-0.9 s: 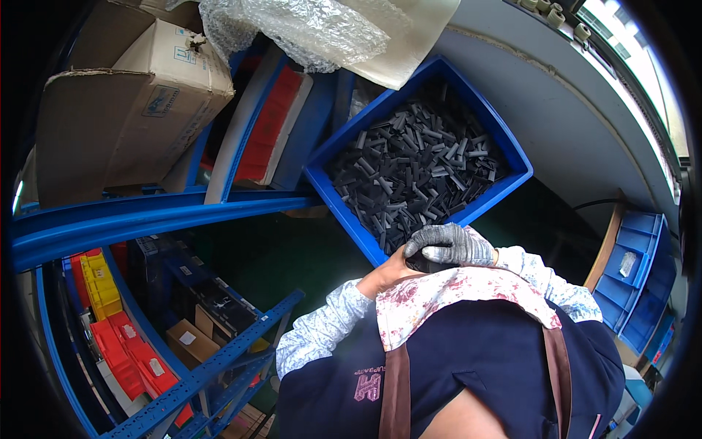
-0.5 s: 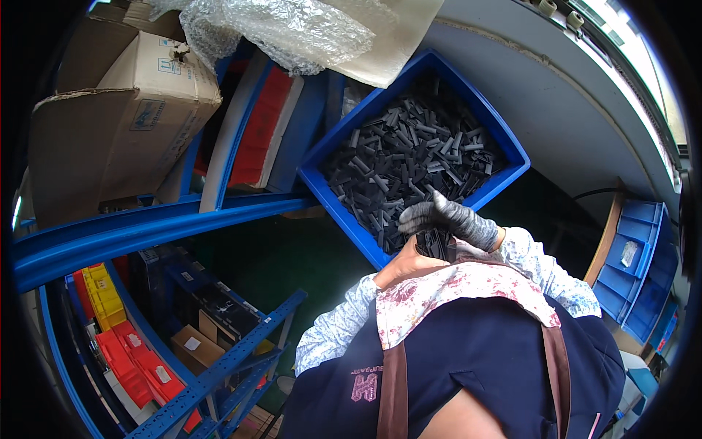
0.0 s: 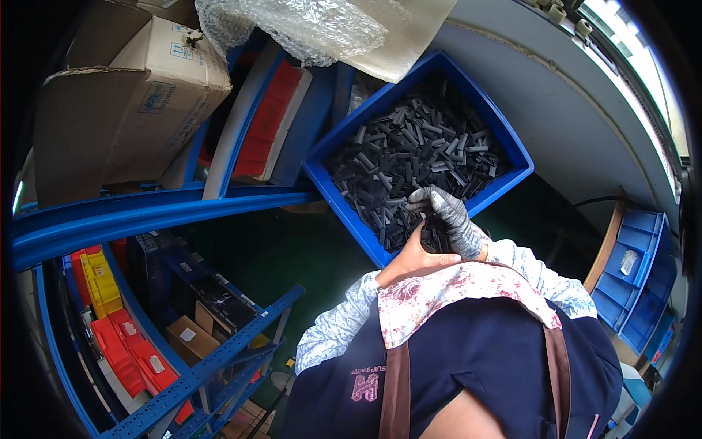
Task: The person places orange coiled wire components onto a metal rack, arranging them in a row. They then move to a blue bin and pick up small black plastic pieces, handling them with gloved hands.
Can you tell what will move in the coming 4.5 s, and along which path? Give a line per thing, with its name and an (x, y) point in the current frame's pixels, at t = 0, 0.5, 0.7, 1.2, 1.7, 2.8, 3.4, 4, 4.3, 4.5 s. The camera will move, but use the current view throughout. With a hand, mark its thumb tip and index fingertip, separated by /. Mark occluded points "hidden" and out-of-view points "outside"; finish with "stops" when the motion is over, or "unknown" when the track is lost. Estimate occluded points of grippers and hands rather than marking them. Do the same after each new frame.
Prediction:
bundle of small black plastic pieces: (435, 236) (428, 239) (437, 244) (426, 237) (423, 243) (428, 238) (424, 239) (389, 266) (379, 270) (373, 262)
left hand: (455, 256)/(447, 218) (444, 264)/(445, 246) (453, 267)/(452, 249) (438, 256)/(444, 235) (427, 234)/(440, 228) (444, 266)/(452, 239) (431, 241)/(435, 223) (404, 267)/(398, 250) (397, 274)/(389, 257) (392, 267)/(385, 253)
right hand: (437, 196)/(416, 196) (428, 221)/(418, 209) (428, 224)/(417, 211) (444, 175)/(441, 162) (433, 224)/(424, 210) (442, 204)/(412, 219) (429, 199)/(417, 203) (416, 195)/(405, 179) (413, 192)/(408, 180) (416, 191)/(413, 173)

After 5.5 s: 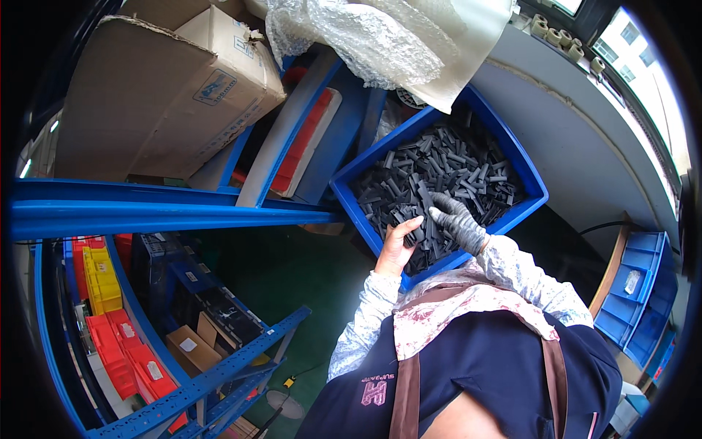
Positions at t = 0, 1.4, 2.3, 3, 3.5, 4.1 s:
bundle of small black plastic pieces: (412, 235) (422, 229) (428, 240) (431, 238) (415, 233) (408, 239)
left hand: (418, 218)/(418, 206) (436, 213)/(420, 194) (435, 226)/(436, 211) (434, 229)/(442, 235) (418, 213)/(427, 208) (411, 222)/(420, 216)
right hand: (431, 210)/(426, 194) (435, 218)/(439, 199) (431, 209)/(433, 183) (435, 199)/(430, 195) (433, 209)/(428, 197) (429, 208)/(433, 182)

